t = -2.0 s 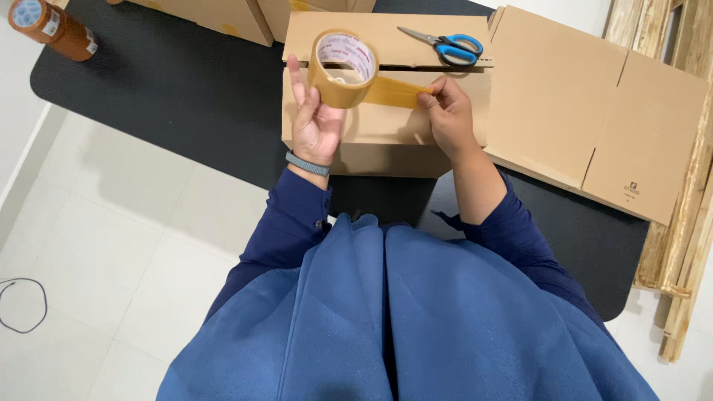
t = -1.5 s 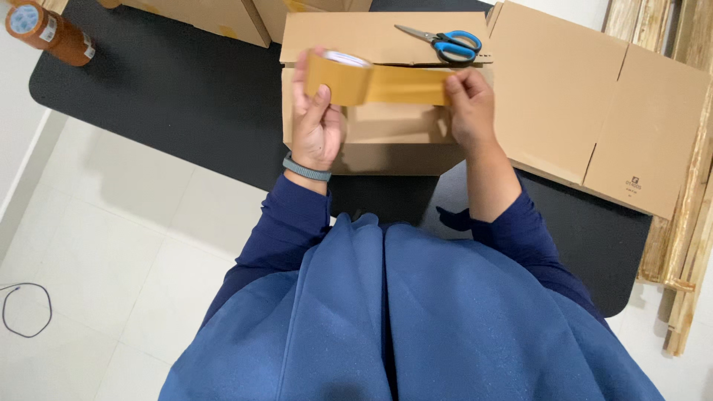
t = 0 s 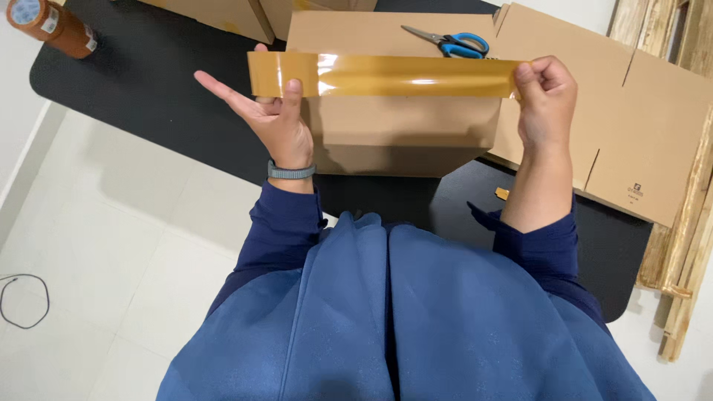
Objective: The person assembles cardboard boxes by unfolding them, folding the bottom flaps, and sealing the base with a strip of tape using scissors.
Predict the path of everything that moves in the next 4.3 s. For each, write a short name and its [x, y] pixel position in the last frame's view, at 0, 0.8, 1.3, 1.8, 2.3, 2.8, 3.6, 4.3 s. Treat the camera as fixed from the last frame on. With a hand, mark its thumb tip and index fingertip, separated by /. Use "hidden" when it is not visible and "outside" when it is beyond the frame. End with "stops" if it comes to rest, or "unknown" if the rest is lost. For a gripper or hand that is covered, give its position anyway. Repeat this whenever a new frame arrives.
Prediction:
brown packing tape roll: [283, 75] [237, 77] [253, 78] [251, 77] [256, 73] [236, 78] [243, 62] [233, 72]
left hand: [288, 79]/[200, 82] [269, 78]/[230, 57] [294, 88]/[251, 68] [288, 82]/[225, 73] [299, 75]/[253, 59] [262, 89]/[228, 60] [278, 82]/[227, 53] [272, 81]/[224, 66]
right hand: [519, 64]/[526, 77] [540, 63]/[542, 75] [535, 69]/[546, 76] [546, 65]/[556, 75] [541, 68]/[551, 75] [552, 54]/[555, 66] [539, 61]/[557, 65] [553, 63]/[558, 74]

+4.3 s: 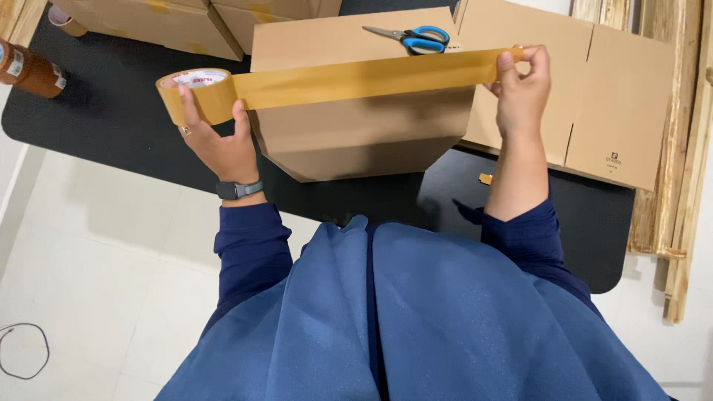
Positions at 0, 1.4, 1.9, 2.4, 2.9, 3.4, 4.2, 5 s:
brown packing tape roll: [196, 96] [187, 107] [165, 100] [162, 101] [162, 106] [165, 100] [168, 99] [178, 100]
left hand: [237, 100]/[185, 90] [205, 110]/[151, 102] [235, 94]/[121, 104] [235, 95]/[121, 104] [237, 97]/[119, 109] [237, 90]/[120, 112] [234, 89]/[125, 114] [241, 90]/[133, 110]
right hand: [507, 50]/[514, 60] [505, 53]/[522, 52] [506, 41]/[527, 46] [505, 44]/[523, 46] [504, 54]/[523, 58] [498, 57]/[515, 61] [474, 70]/[512, 52] [509, 52]/[509, 53]

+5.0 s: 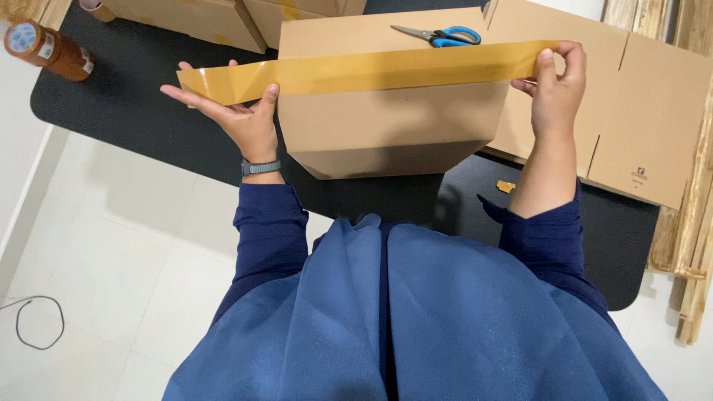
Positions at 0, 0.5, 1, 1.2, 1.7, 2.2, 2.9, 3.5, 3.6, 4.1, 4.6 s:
right hand: [546, 53]/[546, 54] [542, 46]/[550, 40] [541, 76]/[574, 60] [509, 83]/[540, 69] [485, 95]/[495, 94] [500, 107]/[483, 117] [467, 128]/[447, 118] [439, 141]/[442, 130] [451, 132]/[441, 128] [440, 112]/[431, 100] [357, 131]/[365, 85]

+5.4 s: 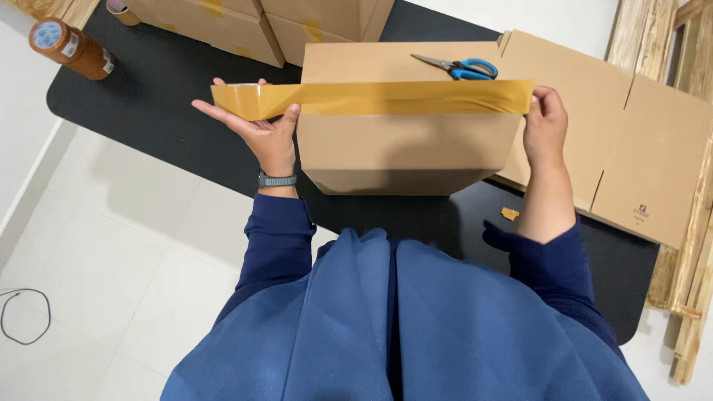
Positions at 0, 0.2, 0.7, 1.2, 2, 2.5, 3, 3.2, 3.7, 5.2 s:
brown packing tape roll: [236, 100] [236, 103] [242, 99] [245, 98] [236, 88] [230, 86] [224, 87] [224, 88] [228, 89] [226, 72]
blue-handled scissors: [458, 68] [458, 68] [458, 68] [452, 62] [297, 94] [291, 147] [285, 137] [281, 132] [283, 131] [283, 84]
left hand: [293, 100]/[195, 109] [295, 103]/[194, 109] [293, 101]/[201, 102] [297, 101]/[207, 99] [280, 91]/[210, 81] [249, 99]/[208, 76] [229, 100]/[201, 74] [227, 99]/[201, 74] [230, 100]/[205, 76] [220, 82]/[202, 53]
right hand: [536, 94]/[534, 87] [507, 81]/[507, 70] [498, 46]/[484, 40] [475, 72]/[469, 60] [311, 108]/[308, 80] [294, 160]/[291, 149] [277, 144]/[284, 143] [274, 143]/[282, 140] [278, 142]/[283, 139] [283, 109]/[289, 78]

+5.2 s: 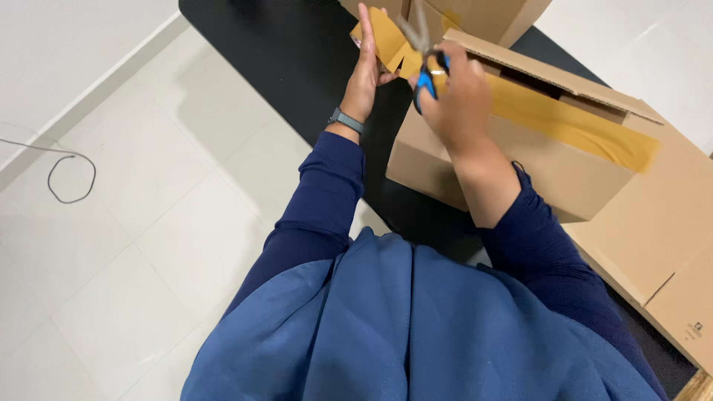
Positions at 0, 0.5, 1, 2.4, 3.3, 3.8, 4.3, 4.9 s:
brown packing tape roll: [375, 35] [353, 31] [577, 90] [577, 296] [641, 282] stops
blue-handled scissors: [426, 65] [411, 112] [551, 113] [528, 285] [554, 281] [554, 281] [554, 281] hidden
left hand: [366, 41]/[357, 9] [336, 38]/[330, 2] [499, 141]/[471, 57] [529, 277]/[543, 270] [487, 125]/[528, 34] [476, 109]/[505, 60] [465, 99]/[466, 79] [462, 101]/[488, 64]
right hand: [408, 88]/[430, 62] [408, 122]/[421, 96] [520, 134]/[559, 119] [534, 293]/[544, 294] [578, 154]/[606, 90] [563, 142]/[579, 110] [563, 133]/[576, 131] [558, 137]/[575, 118]

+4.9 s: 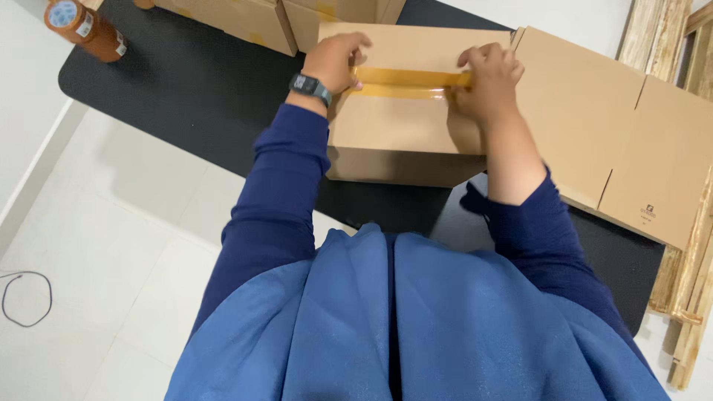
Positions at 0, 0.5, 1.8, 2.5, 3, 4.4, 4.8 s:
cardboard box: [414, 105] [411, 102] [411, 102] [414, 103] [411, 105] [444, 102] [423, 114]
left hand: [358, 89]/[366, 48] [352, 70]/[366, 57] [346, 88]/[337, 61] [351, 87]/[320, 80] [338, 87]/[335, 76] [306, 128]/[344, 115] [303, 135]/[331, 133]
right hand: [455, 91]/[461, 69] [420, 104]/[427, 79] [390, 98]/[394, 72] [474, 93]/[506, 77] [496, 94]/[488, 89] [559, 147]/[533, 132] [522, 155]/[503, 140]

